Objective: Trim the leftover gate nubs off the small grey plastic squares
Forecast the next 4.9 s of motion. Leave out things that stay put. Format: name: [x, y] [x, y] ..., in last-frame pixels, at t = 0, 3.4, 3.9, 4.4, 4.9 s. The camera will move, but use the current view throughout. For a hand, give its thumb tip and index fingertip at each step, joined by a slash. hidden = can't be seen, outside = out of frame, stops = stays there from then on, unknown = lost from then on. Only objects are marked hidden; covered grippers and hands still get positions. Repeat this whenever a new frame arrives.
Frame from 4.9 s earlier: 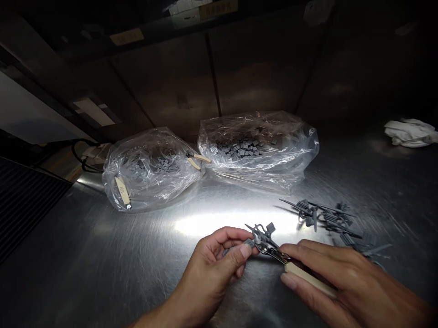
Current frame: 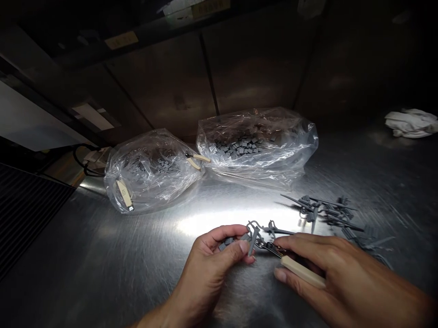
cream-handled cutting nippers: [285, 260] hidden hidden hidden [294, 269]
grey plastic sprue with squares: [254, 235] [263, 216] stops
grey plastic sprue with squares: hidden [257, 225] [265, 231] [265, 235] [264, 235]
left hand: [250, 240]/[246, 232] [250, 240]/[243, 235] [259, 248]/[250, 238] [265, 248]/[256, 238] [260, 248]/[252, 239]

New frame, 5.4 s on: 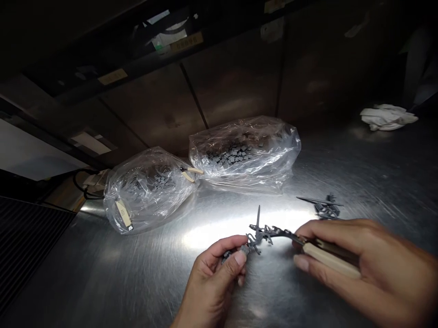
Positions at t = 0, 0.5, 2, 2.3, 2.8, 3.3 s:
cream-handled cutting nippers: [307, 245] [300, 238] [291, 263] [298, 267] [291, 267] [292, 269]
grey plastic sprue with squares: [256, 241] [258, 256] [257, 241] [241, 241] [248, 244] [253, 250]
handful of small grey plastic squares: [227, 256] hidden [238, 285] hidden hidden hidden
left hand: [248, 252]/[247, 241] [249, 241]/[251, 261] [263, 267]/[271, 255] [245, 245]/[251, 256] [251, 247]/[253, 268] [253, 251]/[257, 272]
right hand: [292, 261]/[297, 258] [291, 250]/[289, 249] [271, 266]/[258, 260] [292, 279]/[279, 264] [293, 277]/[292, 281] [294, 277]/[294, 282]

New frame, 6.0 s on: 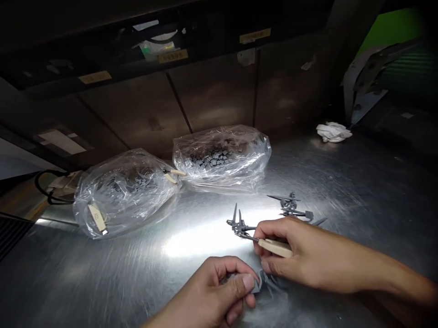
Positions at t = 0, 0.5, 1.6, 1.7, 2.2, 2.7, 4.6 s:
cream-handled cutting nippers: [264, 242] [271, 254] [267, 255] [267, 255] [268, 253] [281, 211] [269, 253]
grey plastic sprue with squares: [266, 282] [227, 226] [242, 238] [242, 238] [242, 236] [268, 212] [237, 235]
left hand: [262, 276]/[255, 290] [224, 238]/[226, 245] [232, 244]/[232, 248] [232, 243]/[232, 248] [229, 244]/[232, 246] [230, 246]/[234, 246] [227, 241]/[229, 242]
right hand: [265, 262]/[265, 262] [272, 262]/[265, 249] [263, 268]/[256, 255] [262, 269]/[255, 254] [257, 265]/[259, 263] [271, 223]/[273, 225] [265, 268]/[261, 252]

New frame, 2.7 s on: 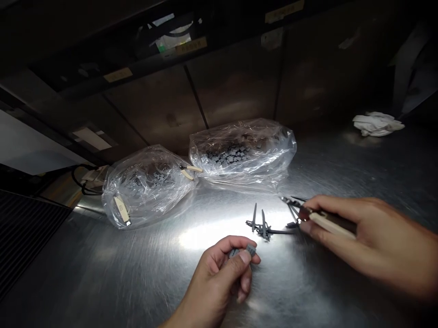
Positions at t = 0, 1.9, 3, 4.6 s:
cream-handled cutting nippers: [313, 215] [298, 262] [292, 264] [318, 250]
grey plastic sprue with squares: [294, 215] [258, 237] [258, 240] [227, 226]
left hand: [254, 250]/[257, 249] [249, 244]/[250, 244] [253, 247]/[253, 247] [281, 274]/[286, 291]
right hand: [300, 228]/[302, 230] [295, 278]/[287, 258] [289, 285]/[280, 265] [315, 281]/[310, 270]

